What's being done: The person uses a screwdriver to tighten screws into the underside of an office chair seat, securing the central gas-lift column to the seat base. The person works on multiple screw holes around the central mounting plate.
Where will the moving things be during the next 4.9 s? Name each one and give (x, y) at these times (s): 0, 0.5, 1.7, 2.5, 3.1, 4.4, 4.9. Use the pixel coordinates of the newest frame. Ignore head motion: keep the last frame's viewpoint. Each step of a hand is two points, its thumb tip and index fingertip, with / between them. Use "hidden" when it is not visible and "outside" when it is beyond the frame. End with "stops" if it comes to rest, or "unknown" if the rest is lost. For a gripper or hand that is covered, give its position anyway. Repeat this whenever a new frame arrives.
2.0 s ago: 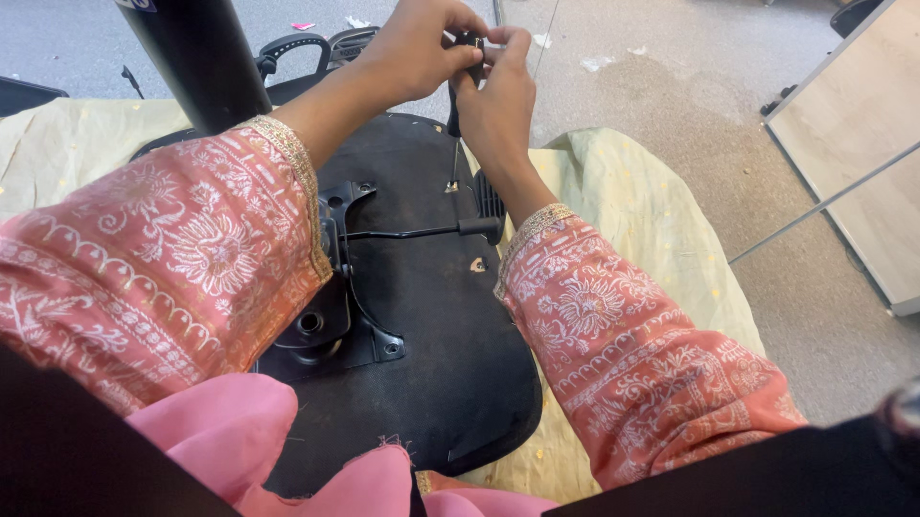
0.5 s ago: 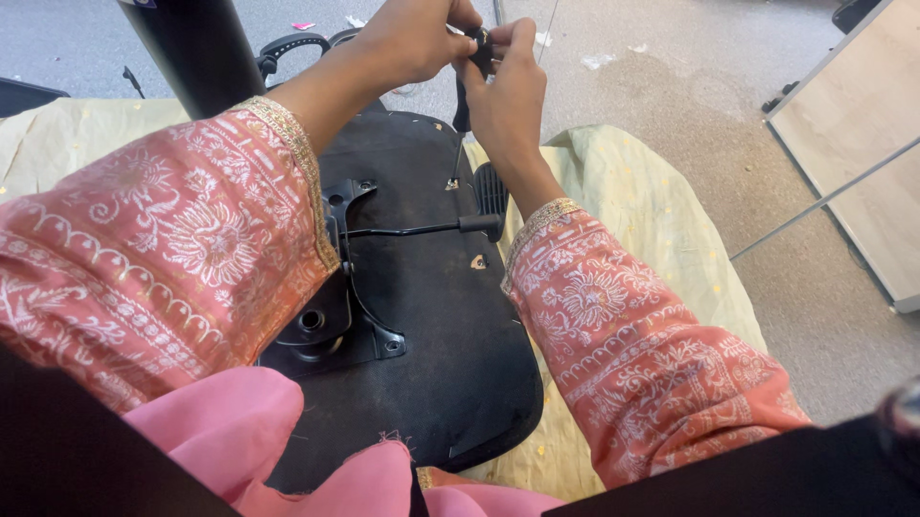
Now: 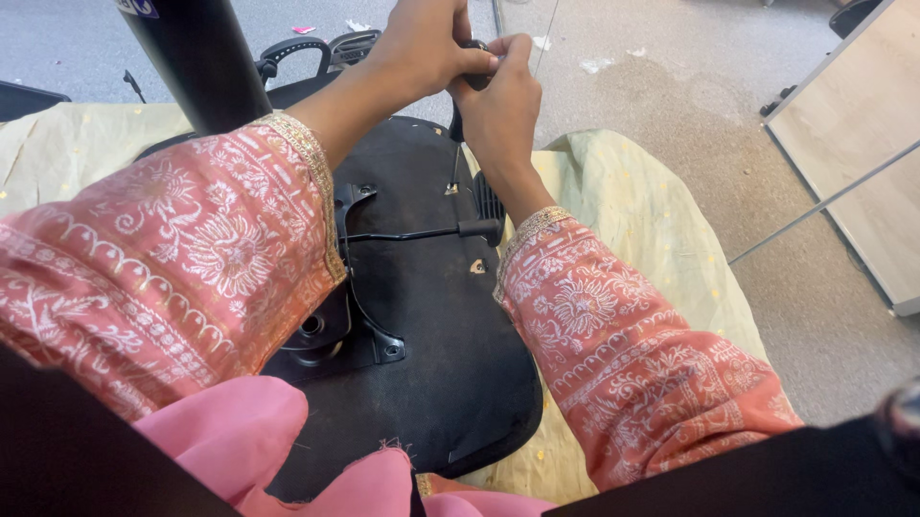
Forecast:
left hand: (486, 65)/(456, 44) (473, 52)/(475, 22) (481, 54)/(460, 32) (482, 67)/(455, 43) (481, 71)/(446, 44) (470, 67)/(458, 35) (466, 68)/(460, 34)
right hand: (446, 71)/(489, 54) (462, 62)/(490, 37) (439, 77)/(461, 52) (445, 77)/(489, 36) (442, 75)/(488, 61) (437, 85)/(477, 60) (445, 73)/(458, 46)

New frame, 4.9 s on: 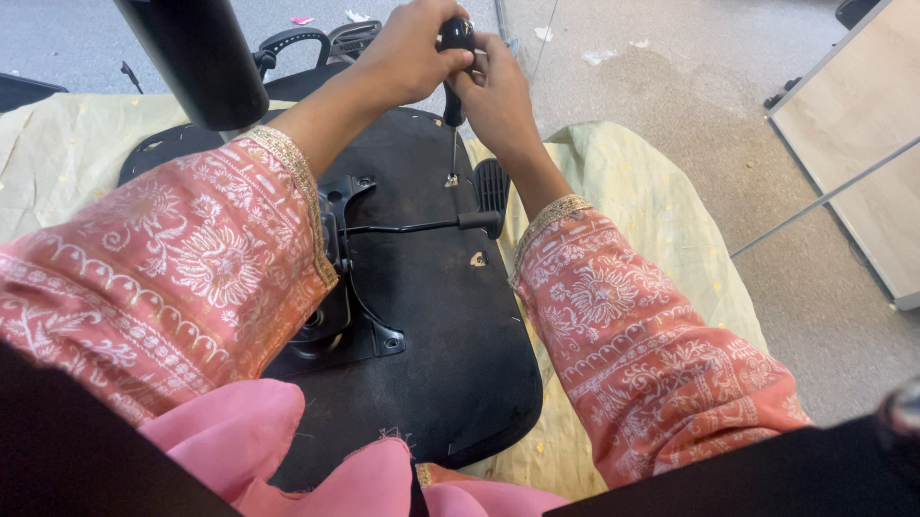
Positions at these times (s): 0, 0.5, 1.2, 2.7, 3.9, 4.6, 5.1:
left hand: (470, 58)/(464, 23) (485, 67)/(435, 39) (480, 67)/(440, 38) (473, 59)/(450, 25) (467, 52)/(466, 18) (478, 42)/(448, 18) (490, 53)/(448, 31)
right hand: (449, 63)/(461, 36) (436, 80)/(463, 71) (436, 89)/(458, 80) (440, 78)/(480, 52) (459, 63)/(469, 39) (447, 65)/(466, 46) (447, 73)/(480, 56)

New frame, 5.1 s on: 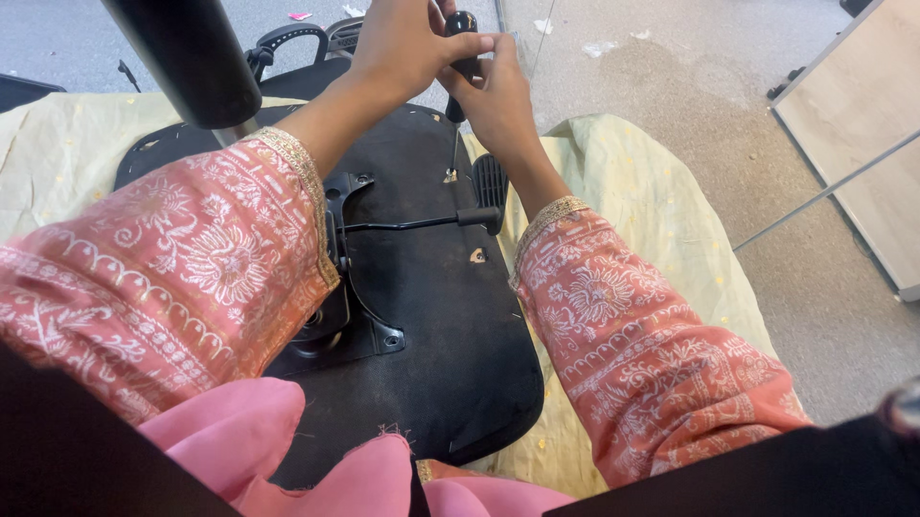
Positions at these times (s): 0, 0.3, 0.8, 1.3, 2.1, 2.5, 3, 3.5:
left hand: (486, 46)/(443, 23) (479, 42)/(457, 9) (479, 46)/(453, 19) (459, 42)/(461, 12) (448, 52)/(453, 21) (459, 44)/(444, 19) (462, 38)/(464, 23) (474, 44)/(443, 31)
right hand: (443, 67)/(477, 49) (447, 58)/(462, 41) (449, 60)/(480, 43) (454, 52)/(457, 30) (451, 73)/(476, 24) (444, 67)/(462, 24) (453, 46)/(474, 10) (443, 61)/(478, 19)

